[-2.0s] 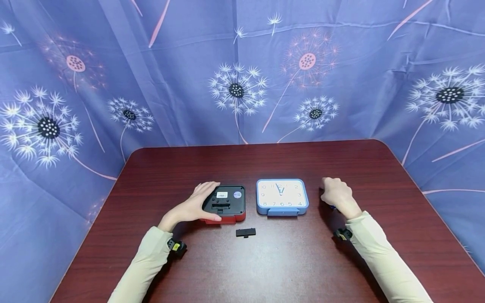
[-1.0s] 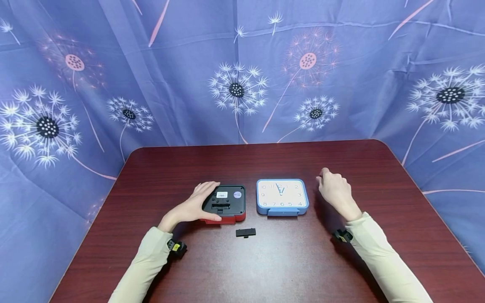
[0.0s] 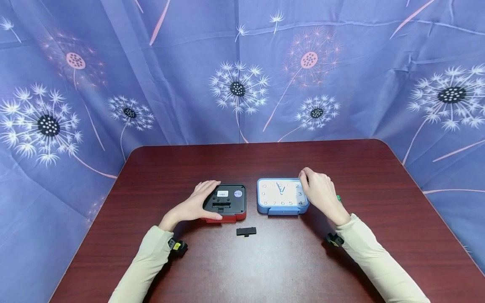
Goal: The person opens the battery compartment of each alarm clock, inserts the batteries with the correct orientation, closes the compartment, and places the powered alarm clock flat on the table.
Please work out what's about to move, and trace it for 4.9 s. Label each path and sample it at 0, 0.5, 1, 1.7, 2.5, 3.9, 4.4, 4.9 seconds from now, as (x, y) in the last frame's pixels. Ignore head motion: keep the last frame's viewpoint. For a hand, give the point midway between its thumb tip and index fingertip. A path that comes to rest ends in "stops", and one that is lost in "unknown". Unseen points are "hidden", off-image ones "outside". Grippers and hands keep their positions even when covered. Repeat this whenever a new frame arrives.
blue battery: hidden (290, 184) (276, 188) (253, 192) (234, 203) (222, 205) stops
right hand: (305, 176) (284, 181) (272, 190) (255, 191) (236, 206) (230, 204) stops

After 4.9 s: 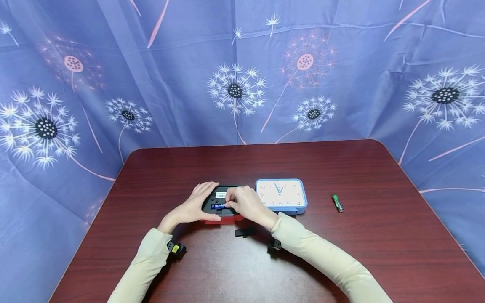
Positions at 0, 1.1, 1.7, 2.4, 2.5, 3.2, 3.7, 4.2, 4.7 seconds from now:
right hand: (228, 204) (229, 205) (229, 207) (229, 206) (229, 206) (233, 212) (241, 228) (246, 236) (246, 229)

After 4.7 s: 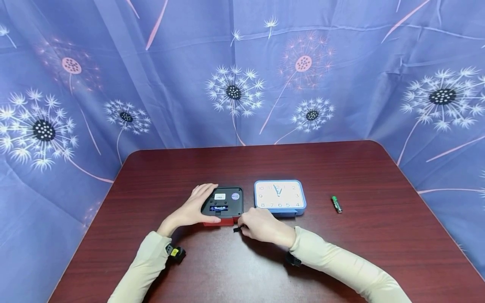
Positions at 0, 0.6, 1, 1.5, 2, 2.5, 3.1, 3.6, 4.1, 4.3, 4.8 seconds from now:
black battery cover: (239, 229) (232, 222) (224, 215) (218, 212) stops
right hand: (245, 230) (235, 220) (227, 209) (221, 210) (222, 212) (222, 212) (220, 212) (220, 212) (221, 211) stops

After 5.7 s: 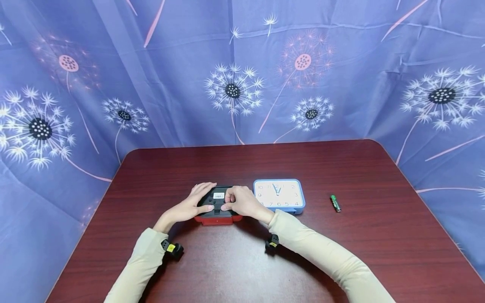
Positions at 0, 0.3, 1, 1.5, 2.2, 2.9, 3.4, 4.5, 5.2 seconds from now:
right hand: (227, 207) (227, 207) (227, 207) (227, 206) (228, 206) (229, 205) (231, 196) (236, 201) (236, 201)

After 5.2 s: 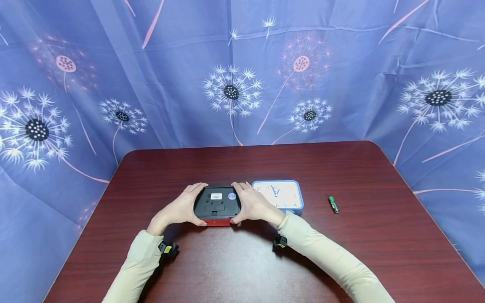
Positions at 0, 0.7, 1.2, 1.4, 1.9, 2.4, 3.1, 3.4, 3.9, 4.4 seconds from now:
red alarm clock: (217, 205) (217, 204) (217, 202) (216, 200) (216, 198) (216, 195) (216, 193) (217, 193) (221, 191) (223, 192)
left hand: (210, 204) (211, 204) (211, 201) (211, 200) (211, 198) (210, 197) (211, 195) (212, 195) (216, 194) (219, 194)
right hand: (234, 202) (234, 201) (234, 197) (234, 194) (236, 193) (235, 191) (235, 188) stops

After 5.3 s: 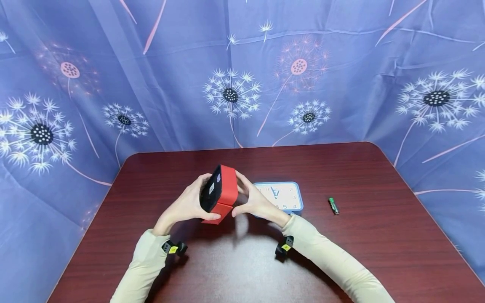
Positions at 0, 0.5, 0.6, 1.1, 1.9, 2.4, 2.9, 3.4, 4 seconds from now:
red alarm clock: (220, 193) (218, 192) (217, 192) (215, 190) (213, 189) (212, 190) (211, 195) (209, 195) (207, 187)
left hand: (219, 196) (218, 195) (218, 194) (217, 192) (218, 191) (208, 182) (207, 182) (207, 183) (199, 175)
right hand: (233, 189) (231, 197) (229, 199) (224, 202) (226, 200) (225, 201) (226, 205) (224, 204) (228, 196)

